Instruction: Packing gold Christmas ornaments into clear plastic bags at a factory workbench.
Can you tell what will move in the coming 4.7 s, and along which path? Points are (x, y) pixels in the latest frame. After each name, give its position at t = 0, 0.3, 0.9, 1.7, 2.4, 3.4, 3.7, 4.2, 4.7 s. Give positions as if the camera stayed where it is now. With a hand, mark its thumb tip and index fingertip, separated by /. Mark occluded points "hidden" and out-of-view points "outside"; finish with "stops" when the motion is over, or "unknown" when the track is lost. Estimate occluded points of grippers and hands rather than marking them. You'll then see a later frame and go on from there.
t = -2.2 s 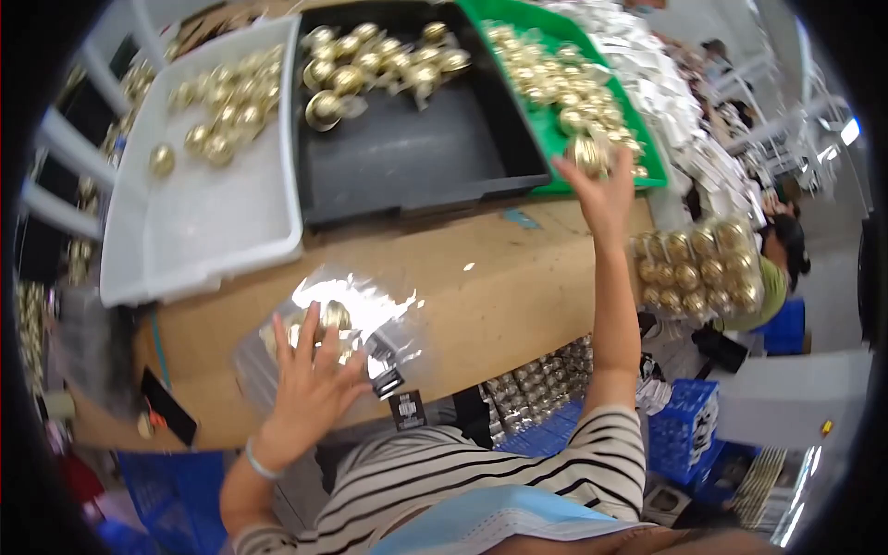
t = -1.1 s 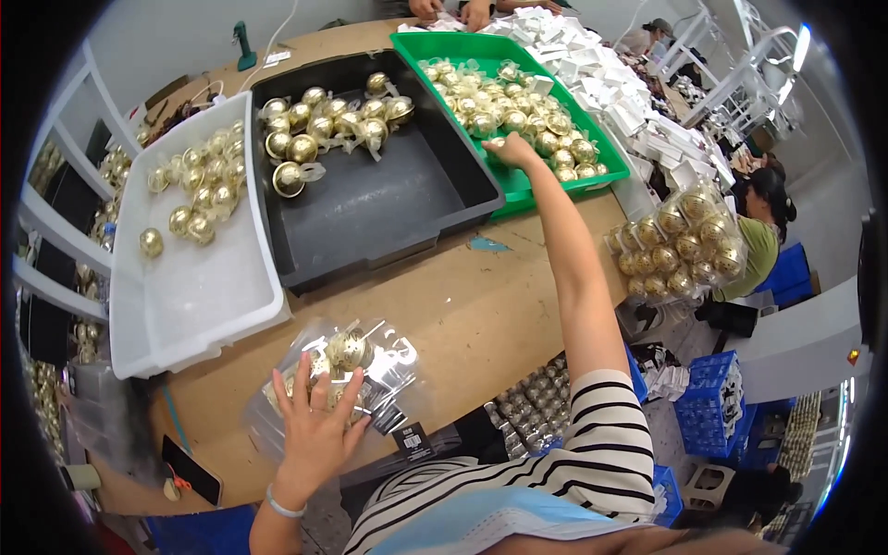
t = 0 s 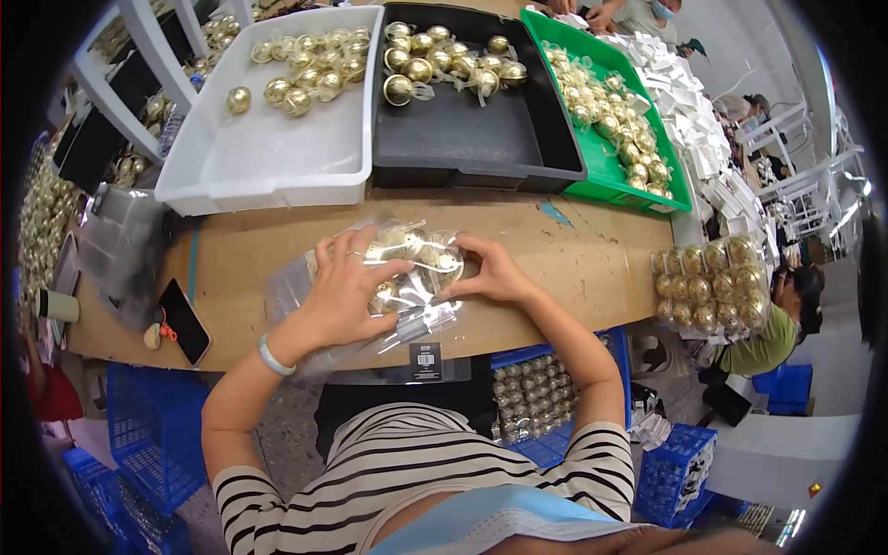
clear plastic package: (397, 272) (395, 271) (325, 294) (307, 347) (304, 346) (355, 366) (357, 361) (333, 377) (344, 397)
left hand: (392, 315)/(405, 266) (392, 316)/(407, 268) (393, 329)/(354, 309) (340, 356)/(293, 305) (361, 338)/(324, 314) (349, 358)/(308, 334) (294, 330)/(252, 294) (313, 327)/(286, 305) (333, 350)/(315, 358)
right hand: (447, 288)/(444, 245) (450, 291)/(442, 246) (412, 321)/(373, 313) (371, 351)/(353, 302) (359, 298)/(352, 275) (381, 340)/(353, 307) (380, 324)/(361, 278) (370, 356)/(354, 311) (394, 352)/(398, 337)

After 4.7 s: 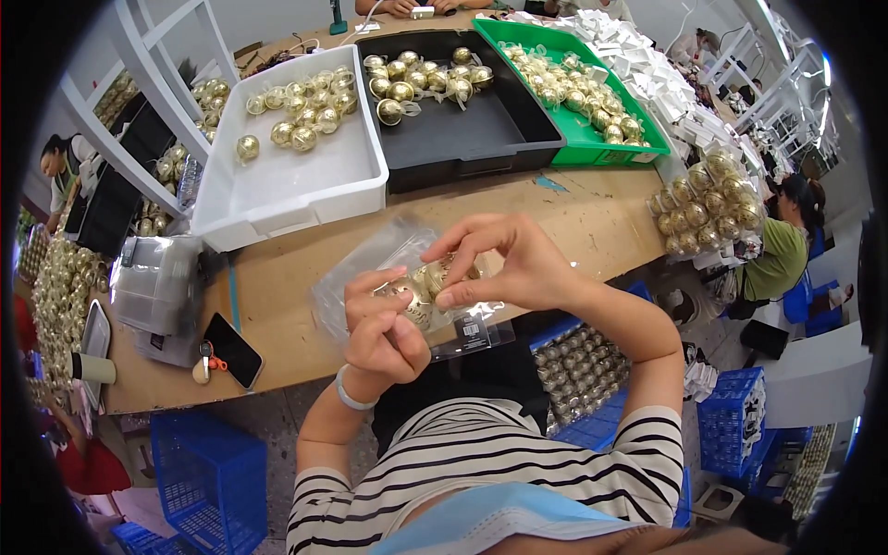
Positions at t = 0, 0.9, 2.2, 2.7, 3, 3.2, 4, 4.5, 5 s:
clear plastic package: (423, 291) (551, 282) (734, 161) stops
flat clear plastic package: hidden hidden (425, 296) (411, 276) (411, 275) (410, 285) (556, 273) (556, 273) hidden
clear plastic package: hidden hidden hidden hidden hidden hidden (364, 247) (396, 331) (415, 299)
left hand: (395, 308)/(384, 303) (410, 299)/(414, 291) (393, 277)/(387, 238) (383, 213)/(382, 203) (419, 310)/(426, 280) (428, 333)/(416, 281) (379, 290)/(374, 247) (320, 293)/(314, 252) (362, 324)/(342, 314)
right hand: (447, 300)/(449, 286) (457, 285)/(426, 263) (760, 177)/(776, 178) (471, 238)/(473, 215) (465, 312)/(439, 298) (465, 324)/(464, 325) (394, 387)/(384, 329) (443, 396)/(463, 328) (446, 330)/(421, 255)

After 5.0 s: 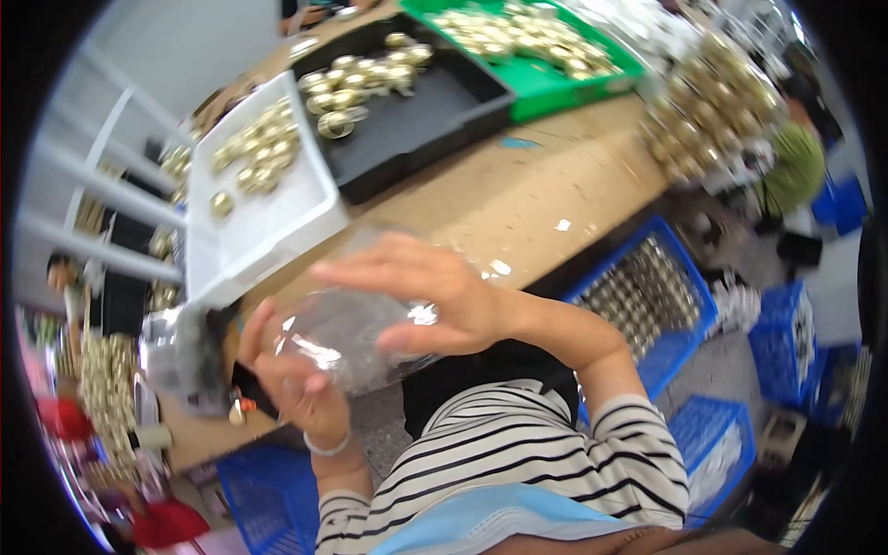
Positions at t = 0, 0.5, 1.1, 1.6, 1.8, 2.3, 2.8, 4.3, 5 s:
clear plastic package: (347, 337) (353, 349) (340, 356) (301, 334) (296, 327) (326, 327) (321, 311) (400, 301) (378, 301)
left hand: (303, 374)/(300, 360) (332, 382)/(317, 351) (304, 383)/(290, 375) (388, 369)/(339, 407) (380, 354)/(337, 411) (409, 374)/(362, 402) (289, 353)/(276, 356) (399, 357)/(391, 338) (408, 341)/(378, 303)
right hand: (379, 362)/(327, 301) (359, 320)/(363, 305) (365, 358)/(367, 343) (366, 342)/(362, 333) (366, 336)/(366, 330) (353, 322)/(332, 259) (262, 189)/(255, 169) (337, 110)/(337, 100) (308, 178)/(291, 166)

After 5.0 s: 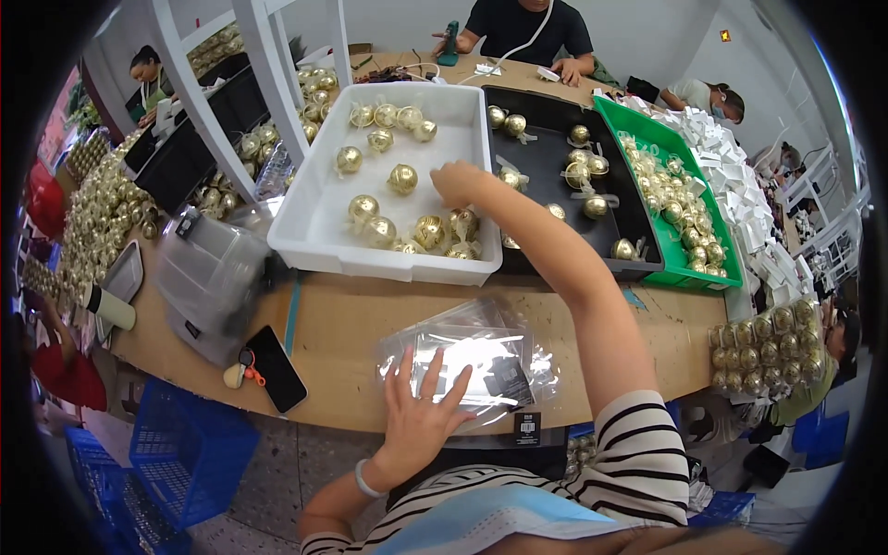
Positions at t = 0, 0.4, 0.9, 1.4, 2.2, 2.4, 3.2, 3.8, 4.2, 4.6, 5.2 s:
clear plastic package: (465, 368) (476, 366) (506, 368) (495, 373) (461, 365) (461, 360) (487, 361) (487, 368) (478, 366) stops
gold ball ornament: hidden (551, 269) (605, 344) (538, 392) (462, 348) (461, 346) (453, 339) stops
gold ball ornament: hidden (456, 221) (456, 221) (456, 221) (456, 221) (451, 213) (603, 315) (604, 318) (476, 380) hidden hidden
gold ball ornament: hidden hidden (531, 231) (531, 231) (531, 231) (531, 231) (531, 231) (531, 231) (531, 231) (531, 231) (580, 217)
left hand: (467, 415)/(470, 373) (477, 411)/(490, 364) (478, 408)/(488, 361) (479, 410)/(479, 353) (475, 410)/(488, 362) (478, 407)/(491, 361) (467, 404)/(479, 357) (473, 403)/(477, 354) (474, 405)/(477, 352) (468, 408)/(483, 363) (475, 408)/(485, 363)
right hand: (447, 201)/(436, 177) (565, 267)/(545, 235) (584, 352)/(603, 319) (544, 399)/(532, 367) (490, 224)/(468, 196) (463, 224)/(452, 198) (580, 332)/(603, 298) (590, 336)/(608, 298) (493, 398)/(483, 362) (531, 391)/(517, 378) (588, 218)/(571, 206)

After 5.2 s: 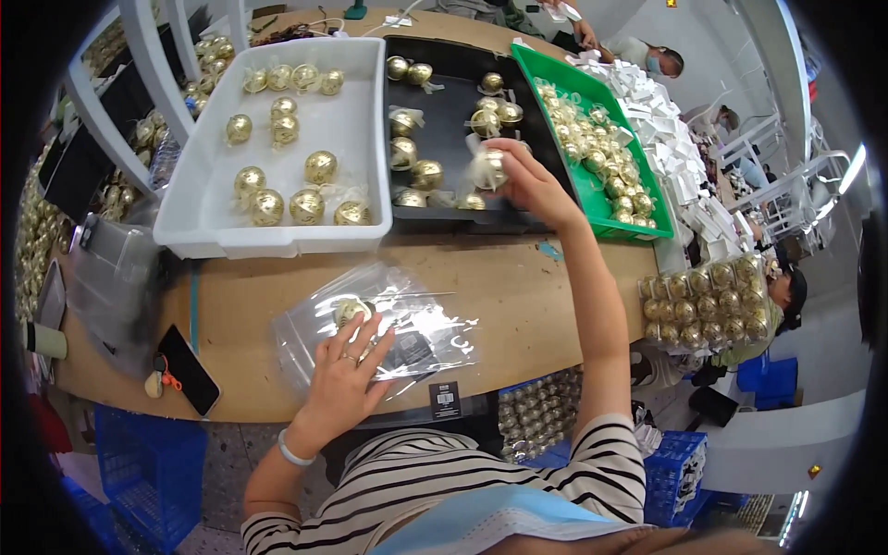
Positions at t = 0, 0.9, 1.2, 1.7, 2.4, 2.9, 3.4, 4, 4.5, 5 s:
gold ball ornament: (488, 168) (396, 319) (402, 321) (384, 308) stops
gold ball ornament: (470, 203) (470, 203) (470, 203) (470, 203) (494, 173) (519, 275) (398, 344) (385, 344) stops
gold ball ornament: hidden hidden hidden hidden hidden hidden hidden (625, 204) (578, 228) (522, 292)
left hand: (390, 380)/(393, 332) (382, 376)/(401, 333) (387, 376)/(405, 334) (387, 375)/(405, 331) (392, 374)/(405, 329) (398, 373)/(399, 321) (393, 372)/(401, 324) (391, 371)/(411, 344) stops
right hand: (499, 168)/(480, 156) (416, 347)/(406, 308) (421, 336)/(409, 298) (407, 328)/(401, 285) (495, 170)/(477, 163) (504, 292)/(524, 253) (420, 354)/(401, 322) (609, 200)/(623, 205) (579, 253)/(586, 198) (511, 311)/(520, 275)

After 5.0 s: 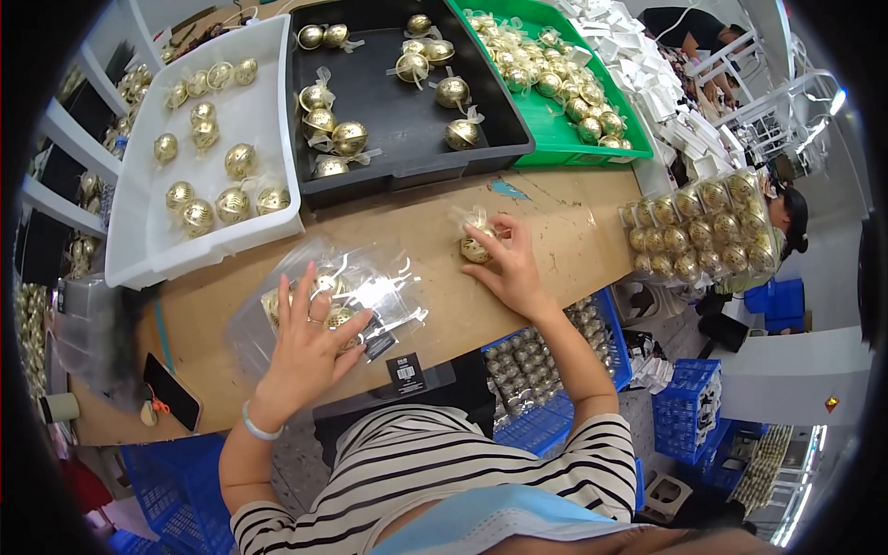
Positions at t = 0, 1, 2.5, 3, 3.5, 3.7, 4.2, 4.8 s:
clear plastic package: (340, 305) (348, 295) (300, 321) (303, 364) (322, 344) (310, 346) (305, 371) (318, 387)
gold ball ornament: (477, 244) (360, 274) (277, 287) (285, 366) (292, 337) (283, 345) (283, 371) (310, 380)
gold ball ornament: hidden (601, 135) (328, 318) (327, 363) (344, 336) (331, 339) (325, 368) hidden
left hand: (356, 347)/(364, 316) (352, 352)/(361, 300) (356, 347)/(290, 331) (332, 395)/(267, 364) (339, 370)/(289, 350) (326, 376)/(278, 352) (294, 412)/(210, 382) (290, 390)/(244, 388)
right hand: (472, 266)/(473, 226) (582, 124)/(601, 112) (374, 334)/(337, 294) (355, 390)/(316, 350) (318, 293)/(334, 279) (328, 318)/(313, 258) (349, 367)/(322, 334) (349, 401)/(319, 364)

